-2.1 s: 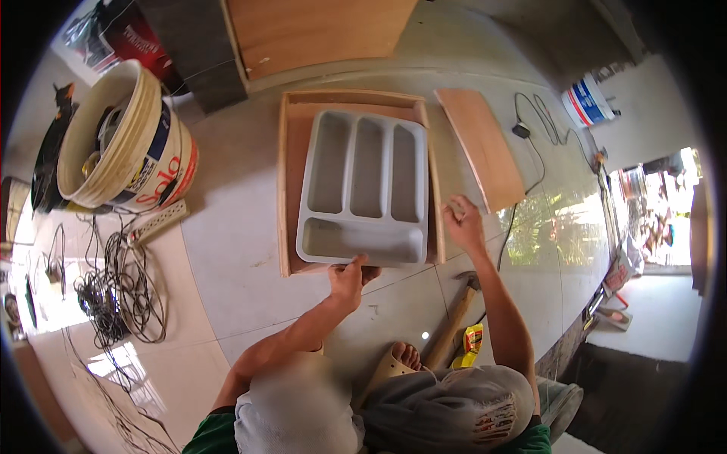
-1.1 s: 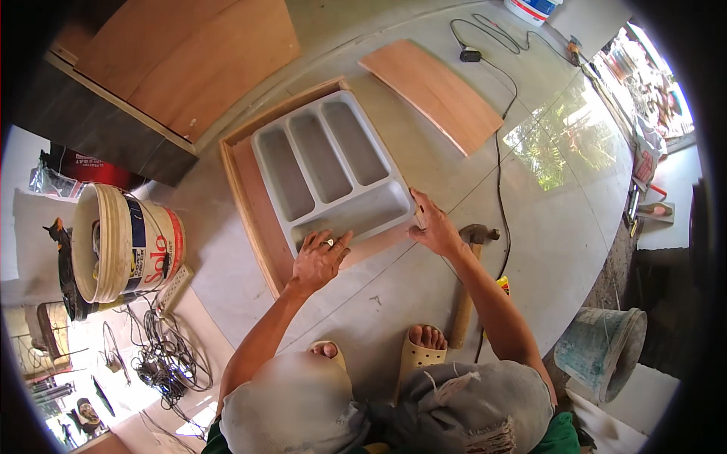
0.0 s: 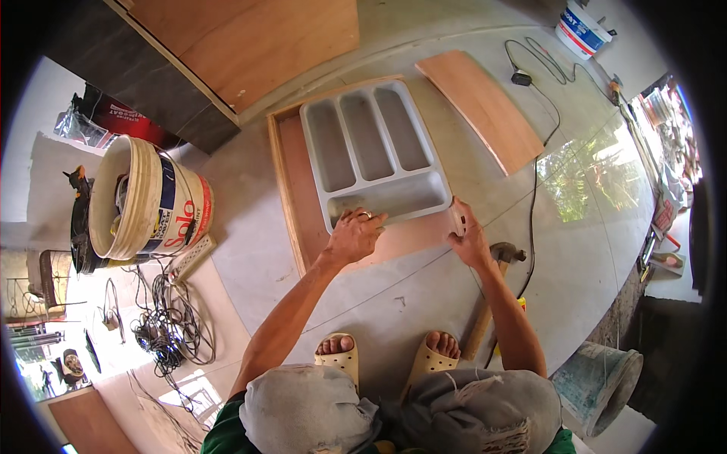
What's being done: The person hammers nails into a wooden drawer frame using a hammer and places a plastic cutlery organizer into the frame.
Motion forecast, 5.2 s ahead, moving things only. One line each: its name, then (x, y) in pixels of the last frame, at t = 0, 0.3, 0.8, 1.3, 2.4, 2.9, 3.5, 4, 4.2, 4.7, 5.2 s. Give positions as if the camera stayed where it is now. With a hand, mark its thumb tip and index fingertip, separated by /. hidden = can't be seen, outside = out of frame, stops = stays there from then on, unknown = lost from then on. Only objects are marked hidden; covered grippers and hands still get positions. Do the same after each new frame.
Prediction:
gray plastic cutlery organizer tray: (375, 153) (373, 154) (371, 155) (372, 157) (369, 160) (371, 156) (362, 159) stops
left hand: (381, 232)/(383, 217) (373, 218)/(365, 188) (393, 196)/(373, 161) (387, 194)/(376, 168) (311, 180)/(306, 176) (347, 244)/(331, 226) (352, 253)/(332, 224) (350, 253)/(331, 223) stops
right hand: (452, 235)/(456, 201) (451, 234)/(457, 199) (451, 235)/(457, 199) (451, 236)/(456, 201) (446, 231)/(450, 195) (457, 231)/(459, 197) (467, 225)/(466, 193) (465, 227)/(467, 195) (465, 227)/(467, 196) (465, 227)/(467, 196) (459, 231)/(464, 199)

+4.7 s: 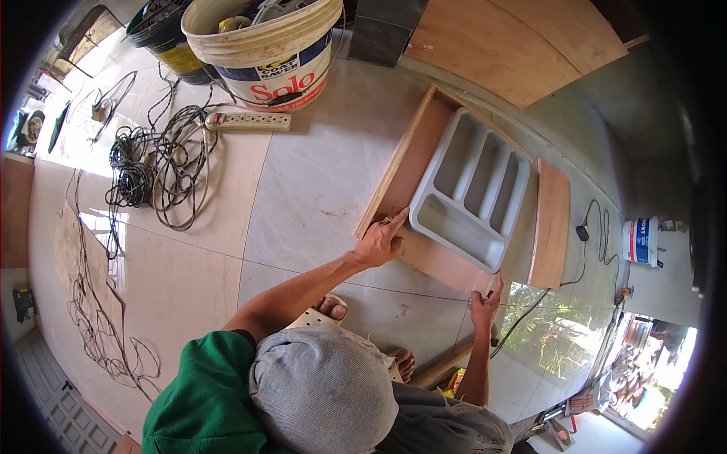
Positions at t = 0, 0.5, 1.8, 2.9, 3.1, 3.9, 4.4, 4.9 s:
gray plastic cutlery organizer tray: (473, 188) (472, 188) (457, 179) (476, 190) stops
left hand: (396, 242)/(405, 207) (391, 240)/(400, 207) (374, 223)/(379, 195) (393, 239)/(403, 207) stops
right hand: (477, 292)/(496, 273) (470, 291)/(492, 273) (460, 282)/(483, 262) (475, 290)/(496, 271) (474, 290)/(495, 271) (473, 288)/(496, 271) (472, 289)/(496, 271) (471, 293)/(493, 262)

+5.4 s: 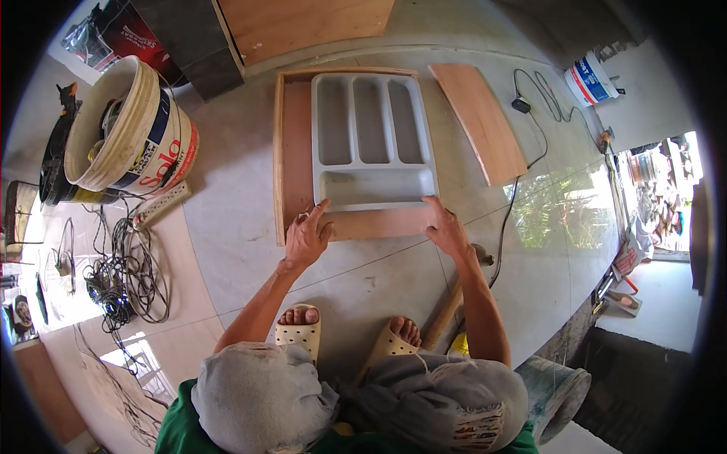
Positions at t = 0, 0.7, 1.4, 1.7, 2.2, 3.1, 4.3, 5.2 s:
gray plastic cutlery organizer tray: (373, 140) (373, 158) stops
left hand: (329, 226)/(327, 199) (324, 243)/(326, 222) (324, 243)/(325, 226) stops
right hand: (429, 226)/(426, 197) (431, 232)/(429, 219) stops

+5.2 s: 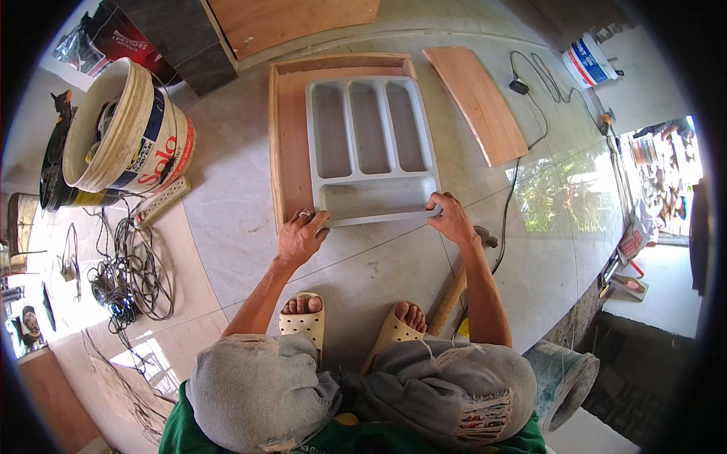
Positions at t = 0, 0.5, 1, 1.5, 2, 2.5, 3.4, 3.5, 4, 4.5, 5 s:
gray plastic cutlery organizer tray: (370, 148) (370, 147) (371, 147) (371, 147) (371, 146) (371, 147) (370, 145) (372, 142) (369, 122) stops
left hand: (326, 231)/(325, 215) (326, 231)/(324, 216) (327, 231)/(325, 216) (327, 231)/(325, 216) (326, 231)/(325, 216) (327, 231)/(325, 216) (336, 232)/(308, 193) (338, 226)/(311, 189) (333, 204)/(308, 171) (329, 203)/(306, 167) (324, 203)/(303, 165)
right hand: (432, 219)/(431, 207) (432, 219)/(431, 207) (431, 219)/(432, 207) (431, 220)/(431, 207) (431, 219)/(431, 207) (431, 219)/(432, 207) (420, 216)/(440, 177) (420, 212)/(440, 176) (415, 188)/(442, 181) stops

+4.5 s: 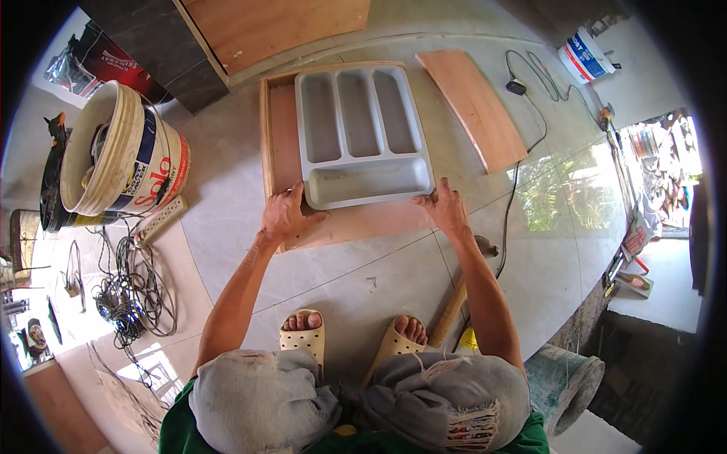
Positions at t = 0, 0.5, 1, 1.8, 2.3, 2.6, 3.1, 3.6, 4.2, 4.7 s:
left hand: (326, 218)/(301, 182) (321, 218)/(298, 180) (320, 217)/(299, 182) (320, 216)/(298, 183) (321, 216)/(299, 184) (321, 216)/(300, 185) (320, 216)/(301, 192) (321, 215)/(301, 203) stops

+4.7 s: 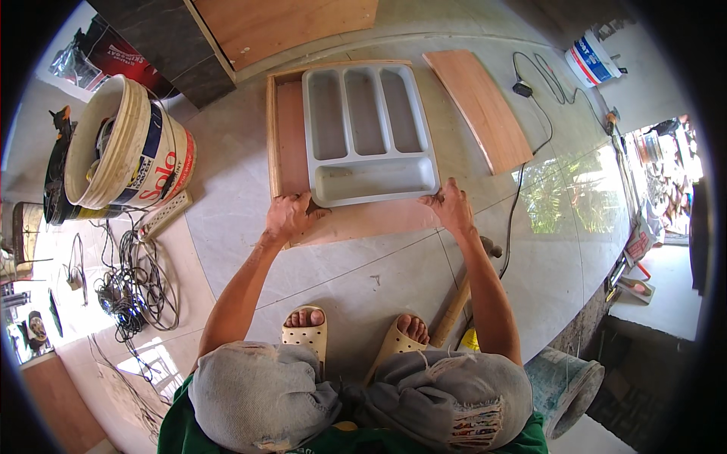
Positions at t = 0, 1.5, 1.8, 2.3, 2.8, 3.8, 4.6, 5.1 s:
gray plastic cutlery organizer tray: (368, 132) (369, 133) (366, 132) (350, 135) (363, 131) stops
left hand: (326, 212)/(306, 202) (325, 212)/(307, 202) (322, 214)/(304, 202) (298, 214)/(287, 196) (307, 209)/(298, 194) stops
right hand: (417, 198)/(446, 192) (418, 200)/(446, 193) (416, 199)/(442, 191) (400, 196)/(421, 180) (407, 196)/(435, 183) stops

